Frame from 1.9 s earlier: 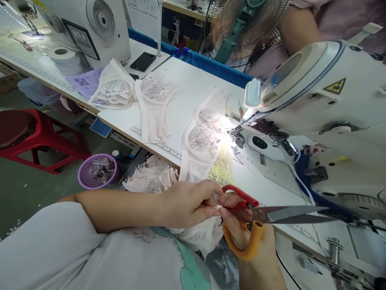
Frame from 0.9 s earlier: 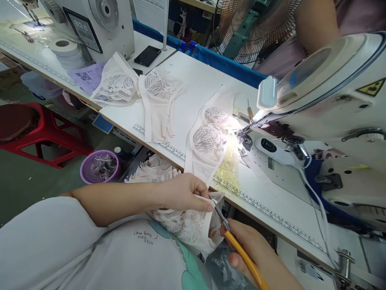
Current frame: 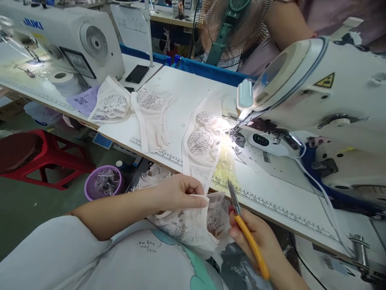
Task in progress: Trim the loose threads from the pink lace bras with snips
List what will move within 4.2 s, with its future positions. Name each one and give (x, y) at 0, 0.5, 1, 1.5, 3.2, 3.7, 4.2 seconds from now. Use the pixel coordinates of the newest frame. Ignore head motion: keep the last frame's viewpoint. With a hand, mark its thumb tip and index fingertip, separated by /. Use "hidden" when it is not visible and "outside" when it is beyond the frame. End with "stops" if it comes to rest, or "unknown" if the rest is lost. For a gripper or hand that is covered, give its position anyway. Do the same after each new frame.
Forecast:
red and orange handled scissors: (242, 224) (216, 235) (225, 246) (244, 264) hidden hidden (243, 233)
pale pink lace bra: (192, 223) (180, 215) (179, 214) (183, 221) (175, 217) (186, 220) (193, 224)
left hand: (210, 206)/(198, 204) (181, 181)/(176, 183) (172, 177)/(168, 177) (165, 179)/(161, 180) (164, 173)/(159, 176) (182, 210)/(181, 201) (179, 205)/(179, 207)
right hand: (225, 230)/(231, 230) (220, 236)/(214, 236) (218, 239)/(219, 245) (233, 256)/(234, 260) unknown

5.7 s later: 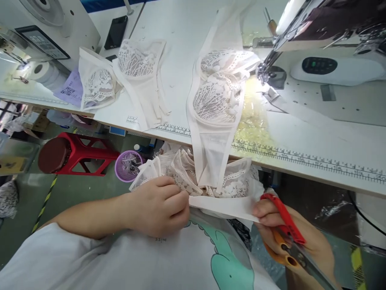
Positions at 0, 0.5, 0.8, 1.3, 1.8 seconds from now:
red and orange handled scissors: (293, 246) (290, 210) (271, 194) (284, 205) (269, 214)
pale pink lace bra: (211, 205) (206, 200) (208, 192) (240, 211) (248, 202)
left hand: (186, 205)/(181, 211) (189, 182)/(190, 183) (187, 169)/(190, 173) (254, 198)/(250, 202) (253, 189)/(243, 188)
right hand: (257, 221)/(261, 223) (254, 204)/(256, 209) (244, 193)/(252, 195) (257, 202)/(256, 198) (250, 214)/(272, 214)

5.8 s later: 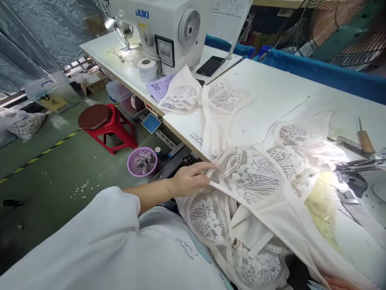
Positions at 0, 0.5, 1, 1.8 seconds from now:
pale pink lace bra: (259, 185) (269, 191) (310, 201) (310, 194)
left hand: (207, 182)/(208, 184) (212, 182)/(221, 184) (262, 179)/(269, 182) (308, 175)/(324, 185)

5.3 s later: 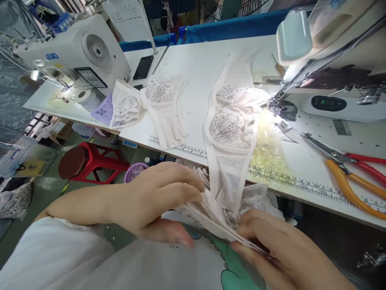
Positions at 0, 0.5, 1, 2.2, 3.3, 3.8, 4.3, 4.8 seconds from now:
pale pink lace bra: (208, 219) (199, 229) (203, 225) (240, 235) (232, 216) (222, 232) (233, 220) (265, 229)
left hand: (201, 234)/(207, 211) (198, 201)/(190, 201) (194, 201)/(197, 195) (242, 226)/(235, 219) (203, 190)/(204, 193) (207, 205)/(210, 210) (223, 195)/(221, 196) (276, 223)/(261, 222)

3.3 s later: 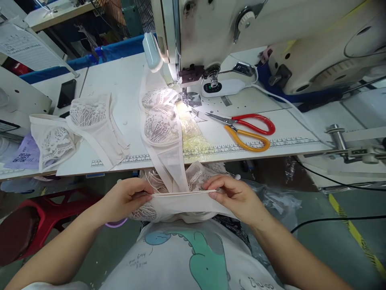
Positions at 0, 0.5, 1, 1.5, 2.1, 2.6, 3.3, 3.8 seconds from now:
red and orange handled scissors: (239, 128) (239, 128) (239, 128) (239, 128) (239, 128) (241, 132) (230, 195) (229, 195)
pale pink lace bra: (178, 205) (180, 219) (186, 207) (201, 205) (204, 206) (201, 199) (198, 203) (198, 203)
left hand: (150, 196)/(154, 198) (155, 208)/(160, 211) (171, 191)/(172, 191) (208, 193)/(202, 198) (215, 192)/(213, 197) (203, 188)/(199, 189) (198, 187)/(191, 188) (197, 187)/(190, 187)
right hand: (210, 192)/(210, 192) (223, 209)/(223, 210) (216, 193)/(216, 194) (217, 191)/(215, 192) (221, 189)/(218, 189) (254, 139)/(264, 139) (219, 202)/(225, 192) (218, 202)/(227, 195)

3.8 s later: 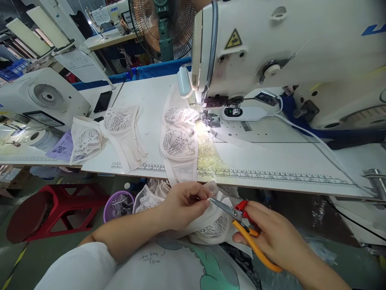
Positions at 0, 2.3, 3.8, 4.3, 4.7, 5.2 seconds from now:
red and orange handled scissors: (242, 222) (226, 174) hidden hidden hidden (217, 193)
pale pink lace bra: (208, 223) (188, 230) hidden hidden hidden hidden
pale pink lace bra: (179, 141) (179, 147) (165, 210) (176, 233) (184, 227) (187, 222)
left hand: (212, 206)/(204, 205) (159, 153)/(169, 146) (123, 216)/(138, 201) (166, 232)/(152, 229) (176, 223)/(180, 210) (191, 211)/(187, 207)
right hand: (231, 227)/(240, 222) (218, 180)/(228, 183) unknown

